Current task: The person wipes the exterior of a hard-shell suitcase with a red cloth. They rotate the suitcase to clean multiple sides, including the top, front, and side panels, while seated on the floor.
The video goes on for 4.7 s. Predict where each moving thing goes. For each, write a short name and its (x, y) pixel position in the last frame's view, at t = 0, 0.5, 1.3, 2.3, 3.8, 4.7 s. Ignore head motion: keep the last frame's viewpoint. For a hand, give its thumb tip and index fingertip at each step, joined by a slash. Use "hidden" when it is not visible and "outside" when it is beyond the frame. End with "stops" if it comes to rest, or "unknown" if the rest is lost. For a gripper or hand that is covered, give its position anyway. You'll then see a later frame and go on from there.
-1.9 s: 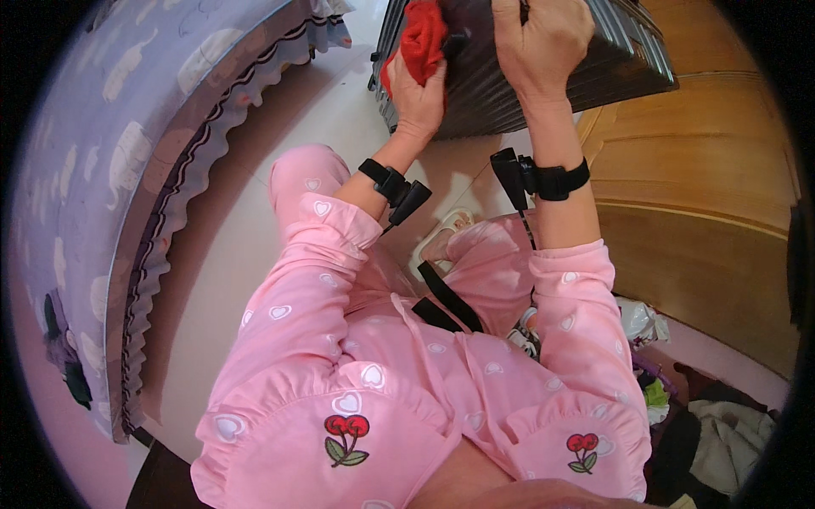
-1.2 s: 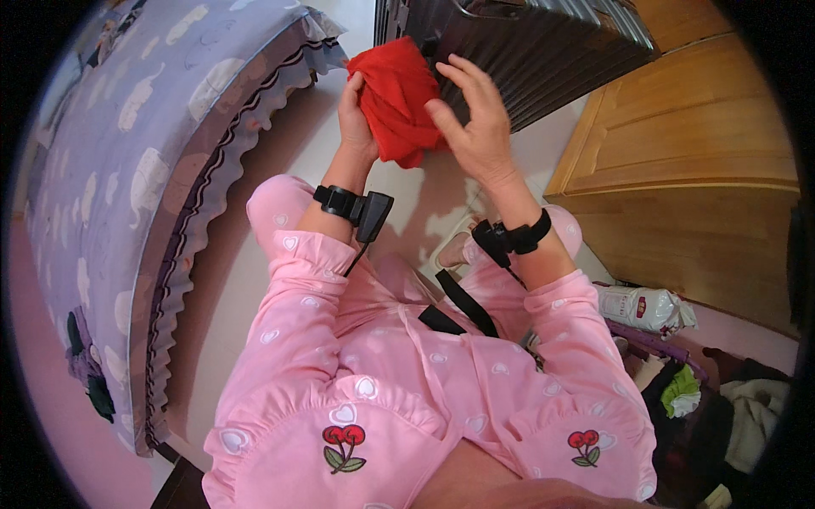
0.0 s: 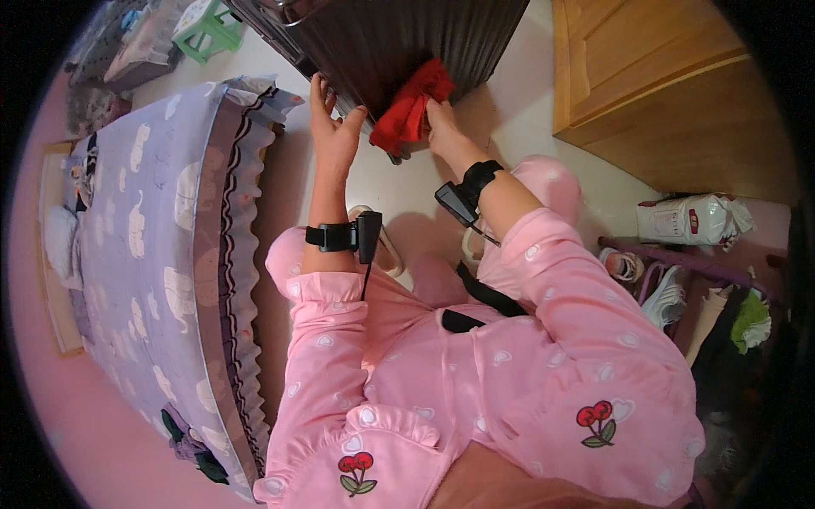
red cloth: (410, 108) (409, 95) (427, 59) (385, 133) outside (346, 1)
dark gray hard-shell suitcase: (395, 51) (394, 13) (383, 22) (375, 45) (415, 6) (418, 19)
left hand: (362, 110)/(317, 74) (360, 98)/(320, 72) (367, 66)/(322, 50) (371, 75)/(320, 62) (388, 82)/(324, 62) (378, 78)/(312, 48)
right hand: (425, 92)/(427, 90) (395, 88)/(418, 81) (415, 68)/(434, 52) (394, 121)/(389, 121) (305, 20)/outside (369, 22)/outside

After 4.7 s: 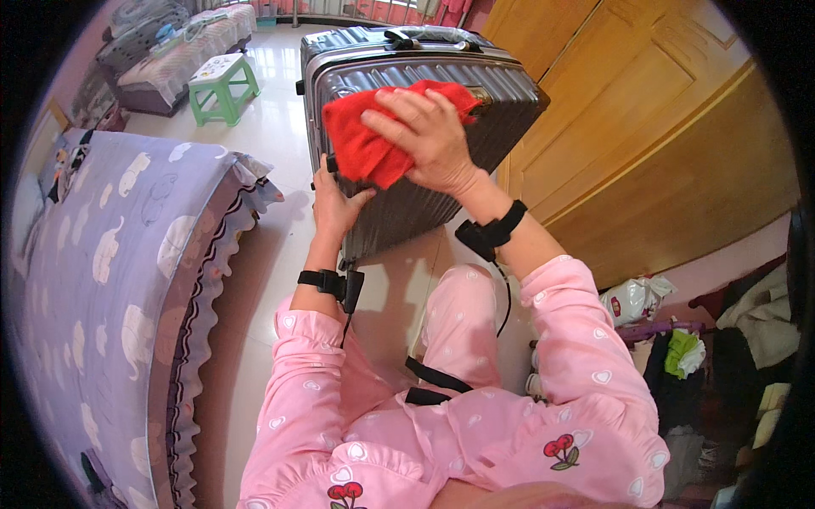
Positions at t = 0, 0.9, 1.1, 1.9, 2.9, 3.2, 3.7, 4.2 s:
red cloth: (388, 130) (478, 87) (477, 96) (450, 66) (405, 68) (351, 76) (383, 60) (377, 72)
dark gray hard-shell suitcase: (414, 153) (391, 146) (393, 148) (389, 137) (399, 139) stops
left hand: (369, 194)/(326, 153) (311, 173)/(292, 155) (313, 168)/(289, 154) (307, 174)/(293, 161) (322, 183)/(303, 178) (343, 190)/(322, 186) (373, 197)/(349, 190) (378, 169)/(341, 145)
right hand: (394, 150)/(370, 116) (477, 100)/(480, 64) (482, 107)/(487, 72) (451, 87)/(452, 51) (395, 84)/(388, 54) (332, 97)/(325, 62) (370, 61)/(367, 31) (365, 84)/(362, 57)

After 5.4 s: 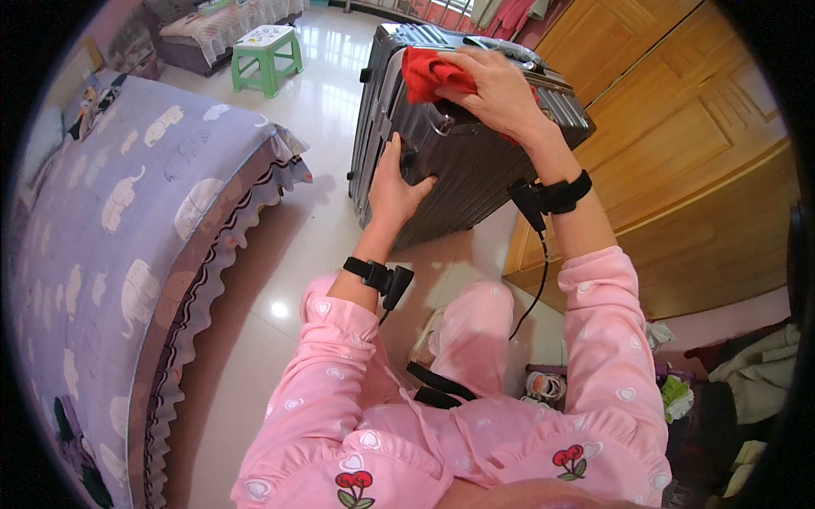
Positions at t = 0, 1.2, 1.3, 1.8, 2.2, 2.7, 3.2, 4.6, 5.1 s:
red cloth: (439, 76) (429, 58) (433, 63) (464, 78) (464, 80) (465, 84) (426, 54) (435, 70) (452, 69)
dark gray hard-shell suitcase: (456, 143) (449, 142) (452, 143) (468, 158) (475, 162) (476, 151) (483, 147) stops
left hand: (431, 180)/(391, 133) (431, 186)/(391, 136) (432, 192)/(394, 142) (441, 70)/(439, 31) (446, 97)/(441, 71) (481, 115)/(475, 60) (443, 69)/(421, 45) (442, 96)/(444, 61) (473, 92)/(482, 65)
right hand: (436, 90)/(439, 50) (418, 81)/(412, 38) (421, 87)/(411, 44) (490, 77)/(479, 54) (492, 67)/(495, 59) (511, 60)/(506, 58) (485, 73)/(489, 61) (481, 81)/(486, 67) (475, 95)/(486, 55)

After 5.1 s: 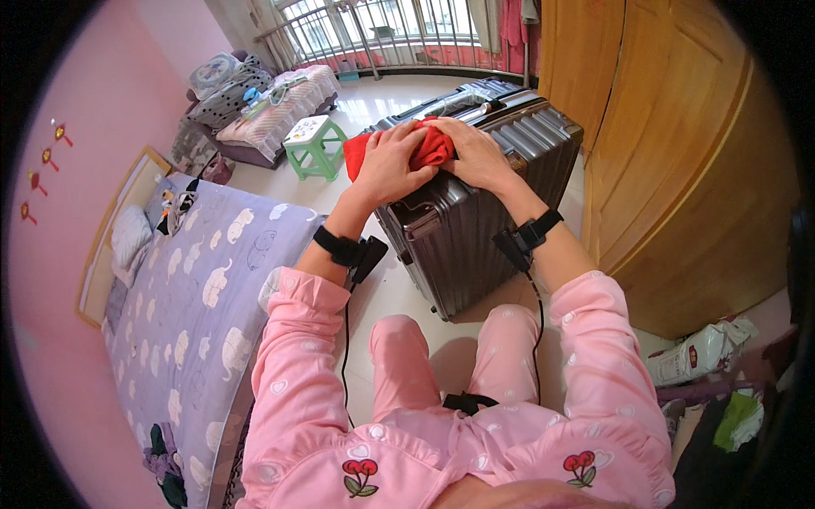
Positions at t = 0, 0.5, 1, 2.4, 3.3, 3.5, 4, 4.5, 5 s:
red cloth: (401, 150) (395, 154) (395, 154) (395, 154) (400, 151) (410, 155) (404, 142) (399, 151) (427, 170)
left hand: (427, 161)/(426, 132) (546, 279)/(534, 269) (571, 312)/(565, 309) (571, 205)/(556, 201) (439, 157)/(411, 103) (435, 188)/(414, 125) (406, 162)/(399, 131) (395, 170)/(395, 135) (429, 200)/(429, 153)
right hand: (438, 158)/(429, 119) (431, 154)/(426, 117) (433, 156)/(427, 120) (445, 154)/(429, 121) (442, 161)/(430, 129) (448, 165)/(431, 126) (446, 158)/(449, 136) (436, 160)/(442, 129) (441, 173)/(438, 132)

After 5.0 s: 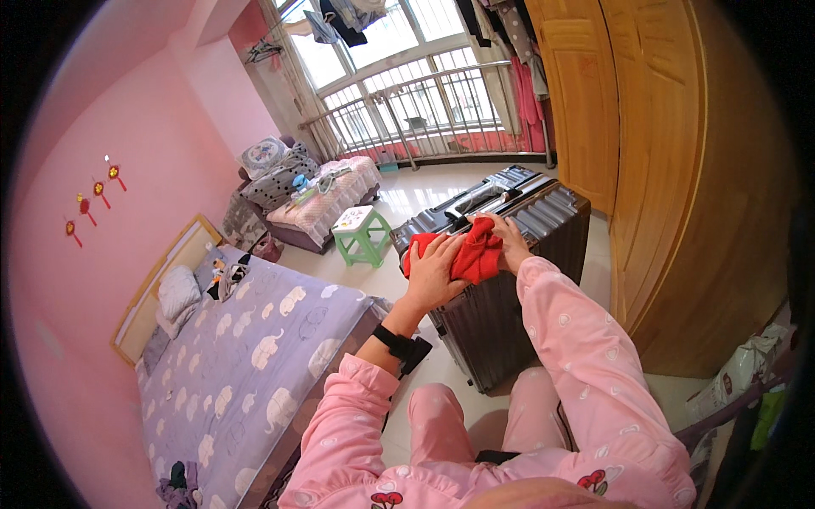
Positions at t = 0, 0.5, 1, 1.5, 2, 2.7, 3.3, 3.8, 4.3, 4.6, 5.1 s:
red cloth: (461, 253) (466, 256) (453, 239) (458, 259) (449, 240) (448, 252) (457, 254) (456, 254) (454, 260) (448, 273) (452, 267)
left hand: (464, 278)/(462, 239) (465, 282)/(465, 248) (454, 258)/(449, 234) (456, 284)/(450, 242) (452, 261)/(440, 232) (443, 270)/(433, 241) (451, 272)/(441, 245) (449, 273)/(441, 245) (450, 275)/(437, 250) (445, 285)/(435, 257) (445, 283)/(436, 255)
right hand: (473, 255)/(468, 220) (473, 249)/(472, 217) (471, 245)/(470, 220) (466, 246)/(468, 215) (466, 247)/(465, 219) (466, 242)/(466, 214) (488, 182)/(481, 172) unknown

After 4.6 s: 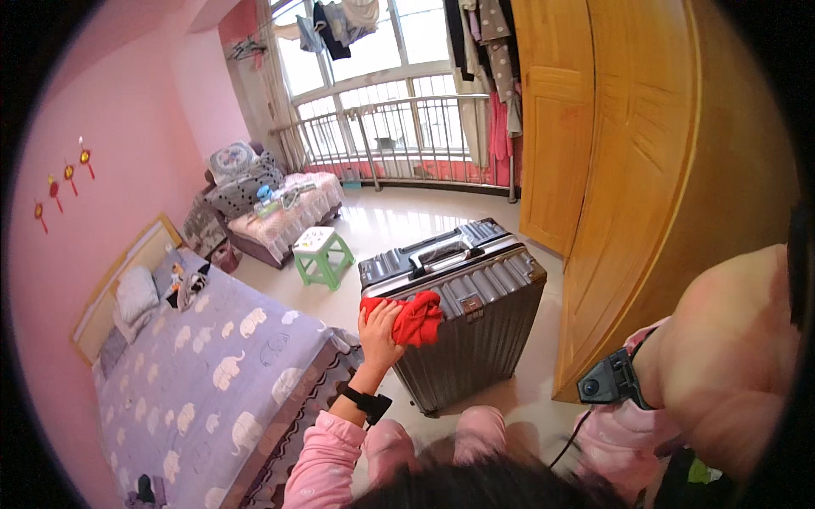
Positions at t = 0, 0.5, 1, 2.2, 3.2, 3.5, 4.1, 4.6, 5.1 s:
red cloth: (407, 318) (410, 315) (410, 314) (427, 303) (410, 302) (440, 306) (411, 297) (416, 310) (432, 311)
dark gray hard-shell suitcase: (456, 318) (454, 320) (450, 325) (446, 322) (428, 331) (426, 329) (423, 330) stops
left hand: (406, 332)/(398, 307) (405, 330)/(399, 305) (407, 329)/(400, 303) (419, 318)/(421, 285) (404, 314)/(401, 287) (436, 321)/(432, 295) (410, 311)/(402, 287) (418, 322)/(413, 304) (436, 328)/(425, 301)
right hand: (753, 327)/(757, 300) (742, 359)/(747, 333) (719, 337)/(717, 312) (459, 283)/(466, 267) (462, 313)/(461, 290) (458, 316)/(456, 295) (437, 322)/(443, 299) (444, 321)/(442, 299) (438, 329)/(438, 303)

